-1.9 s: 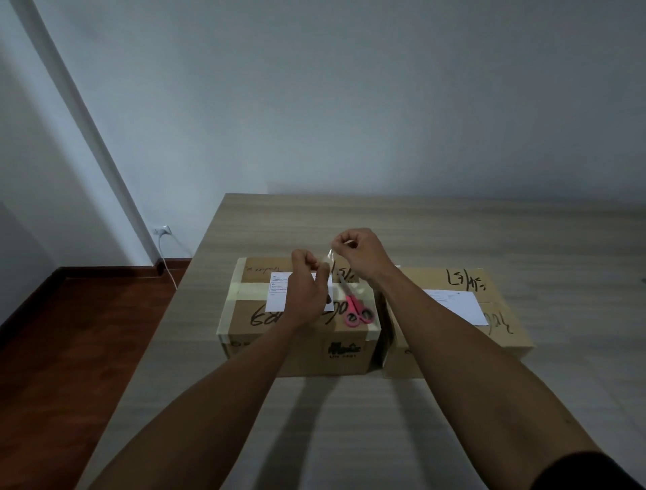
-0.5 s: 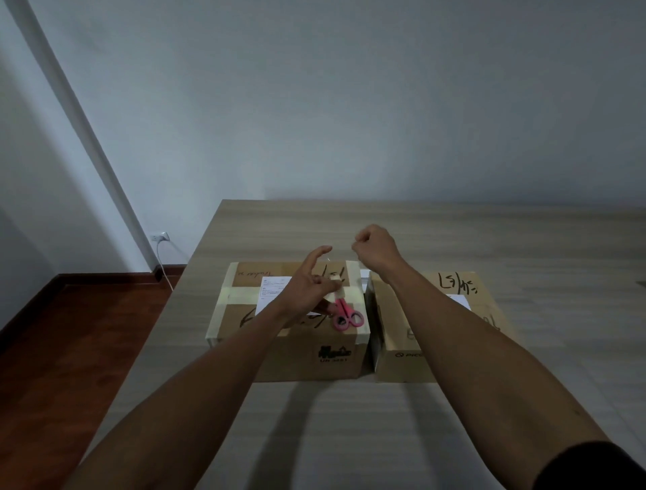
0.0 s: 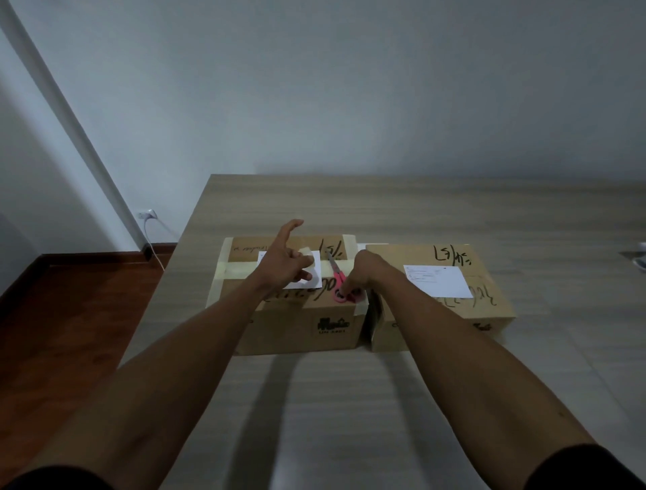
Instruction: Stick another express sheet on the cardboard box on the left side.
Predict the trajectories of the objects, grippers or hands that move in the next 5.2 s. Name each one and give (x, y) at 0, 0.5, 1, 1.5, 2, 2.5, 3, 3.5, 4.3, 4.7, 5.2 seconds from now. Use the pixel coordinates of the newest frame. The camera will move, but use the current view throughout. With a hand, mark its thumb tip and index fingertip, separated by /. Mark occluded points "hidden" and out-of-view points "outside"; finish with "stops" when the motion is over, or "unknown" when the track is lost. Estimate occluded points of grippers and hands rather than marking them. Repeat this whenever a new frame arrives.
pink-handled scissors: (340, 280) (339, 265) (317, 239) (317, 240) (334, 248) (337, 277) stops
roll of clear tape: (306, 259) (296, 261) (270, 250) (277, 254) (287, 257) (298, 258) (320, 259) (315, 261) (328, 255) (269, 223) (276, 213)
left hand: (309, 262)/(303, 222) (300, 264)/(293, 225) (273, 247)/(273, 212) (278, 253)/(289, 220) (290, 259)/(291, 209) (301, 258)/(288, 196) (321, 256)/(307, 193) (318, 261)/(312, 203) (324, 251)/(317, 225) (300, 217)/(296, 204) (306, 215)/(308, 216)
right hand: (339, 296)/(355, 283) (344, 286)/(357, 271) (325, 261)/(337, 258) (332, 259)/(343, 256) (340, 263)/(353, 262) (346, 277)/(349, 283) (316, 206)/(310, 185) (315, 190)/(312, 190) (305, 190)/(307, 189) (306, 186)/(305, 188) (305, 194)/(305, 196)

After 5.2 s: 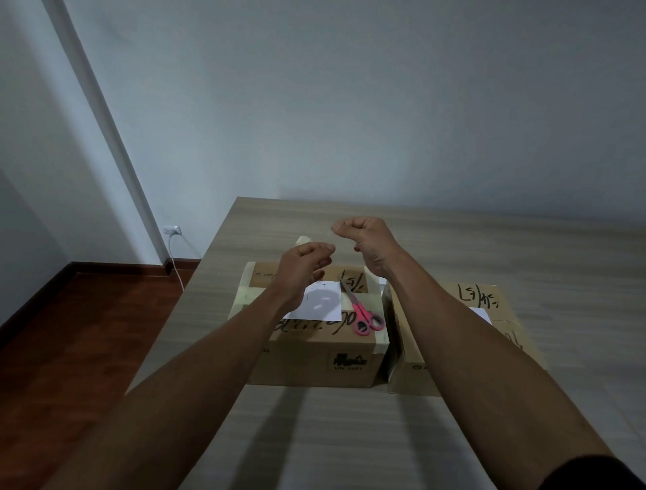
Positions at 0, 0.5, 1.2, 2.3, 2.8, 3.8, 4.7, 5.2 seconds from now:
roll of clear tape: (303, 243) (300, 244) (302, 242) (269, 267) hidden hidden hidden hidden
left hand: (332, 247)/(333, 248) (327, 238)/(329, 237) (331, 244)/(330, 245) (290, 285)/(278, 291) (269, 311)/(261, 310) (264, 314)/(254, 312) (266, 315)/(257, 310) (271, 321)/(253, 302)
right hand: (333, 227)/(332, 228) (331, 231)/(332, 230) (334, 225)/(336, 223) (307, 283)/(308, 279) (290, 314)/(291, 311) (288, 318)/(296, 316) (287, 317)/(293, 317) (281, 320)/(290, 322)

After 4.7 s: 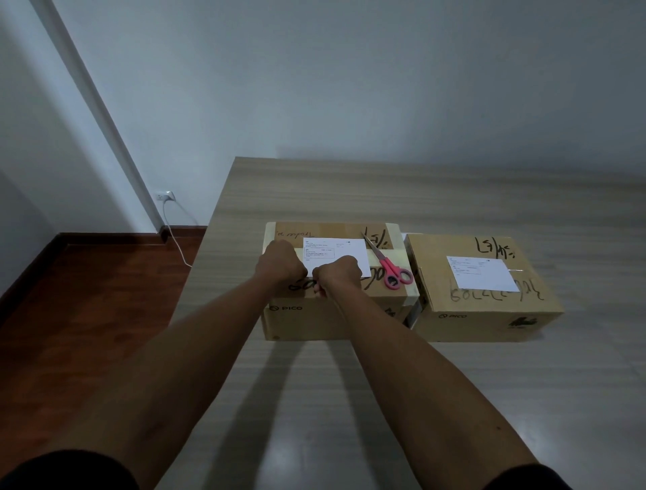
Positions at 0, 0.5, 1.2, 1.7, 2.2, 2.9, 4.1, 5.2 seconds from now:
roll of clear tape: hidden hidden (285, 251) (332, 226) (362, 227) (369, 230) stops
left hand: (297, 274)/(288, 268) (302, 279)/(284, 261) (284, 260)/(278, 253) (336, 229)/(323, 227) (360, 228)/(354, 225) (362, 239)/(360, 233) (359, 241)/(360, 235) (357, 243)/(360, 237)
right hand: (317, 275)/(323, 275) (312, 278)/(321, 279) (328, 270)/(327, 269) (353, 222)/(345, 211) (370, 222)/(368, 212) (375, 234)/(373, 214) stops

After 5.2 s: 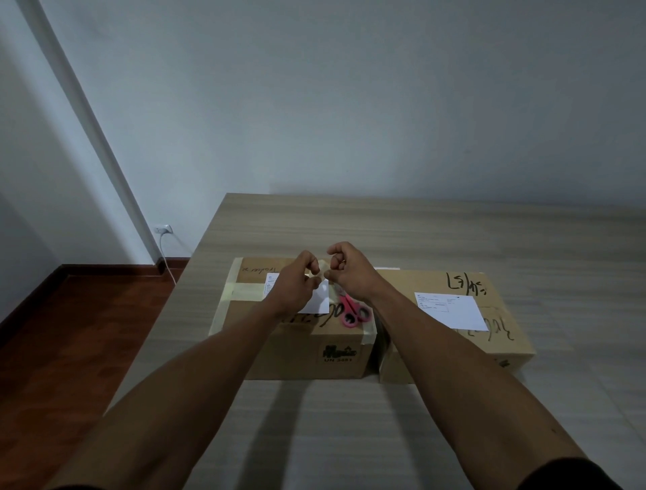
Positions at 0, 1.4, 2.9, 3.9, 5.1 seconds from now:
roll of clear tape: (322, 270) (322, 268) (332, 288) (333, 276) (333, 277)
left hand: (311, 281)/(313, 274) (307, 278)/(312, 272) (321, 259)/(323, 255) (342, 270)/(333, 241) (340, 271)/(332, 241)
right hand: (328, 275)/(330, 255) (332, 265)/(331, 248) (340, 254)/(331, 239) (346, 237)/(331, 226) (353, 225)/(351, 238)

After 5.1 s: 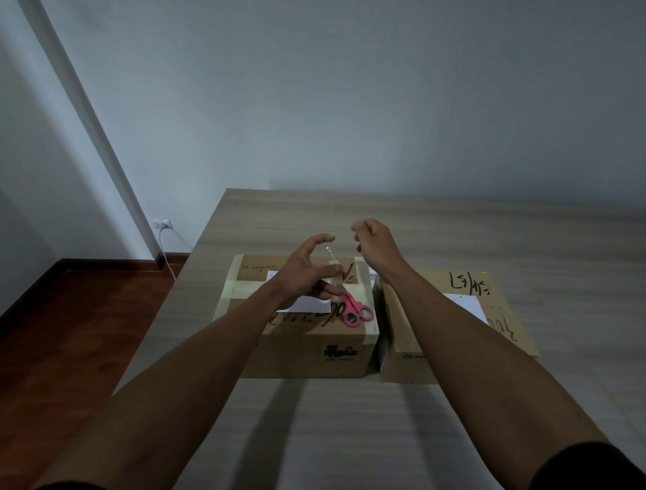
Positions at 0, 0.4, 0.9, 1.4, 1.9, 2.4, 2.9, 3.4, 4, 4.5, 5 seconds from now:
pink-handled scissors: (351, 306) (349, 304) (351, 291) (360, 264) (365, 275) (370, 276) (379, 289) (357, 305) (355, 312) stops
roll of clear tape: (335, 276) (320, 271) (313, 267) (315, 268) (318, 268) (329, 274) (319, 278) (258, 290) (248, 299) stops
left hand: (342, 271)/(334, 239) (326, 274)/(320, 239) (317, 269)/(314, 235) (320, 271)/(318, 238) (318, 271)/(325, 240) (329, 277)/(341, 249) (326, 277)/(324, 242) (269, 290)/(267, 254) (276, 271)/(281, 245) (307, 260)/(318, 228) (312, 264)/(320, 229)
right hand: (356, 223)/(354, 236) (354, 311)/(366, 309) (364, 306)/(369, 297) (358, 286)/(379, 284) (376, 296)/(383, 297) (382, 295)/(390, 296) (368, 300)/(385, 298) (361, 315)/(364, 311) (350, 273)/(354, 278) (321, 244)/(315, 231) (323, 242)/(316, 243)

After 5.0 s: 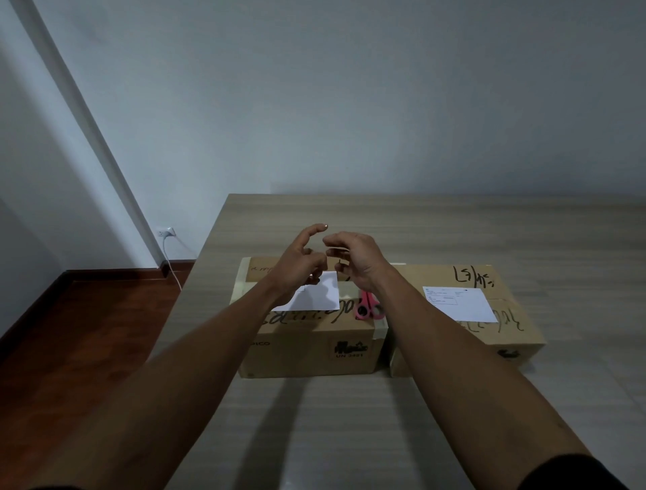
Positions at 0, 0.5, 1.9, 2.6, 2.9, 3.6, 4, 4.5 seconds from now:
roll of clear tape: (258, 299) (258, 299) (258, 299) (258, 299) (258, 299) (263, 295) (266, 293) (308, 290)
left hand: (320, 262)/(327, 228) (315, 270)/(316, 225) (325, 298)/(324, 309) (328, 315)/(321, 325) (336, 309)/(307, 308) (280, 292)/(269, 281) (272, 306)/(263, 284) (317, 304)/(306, 280)
right hand: (330, 241)/(324, 241) (326, 243)/(323, 246) (343, 304)/(354, 308) (340, 310)/(348, 304) (338, 313)/(355, 291) (349, 277)/(342, 282) (365, 284)/(369, 288) (368, 291)/(374, 297)

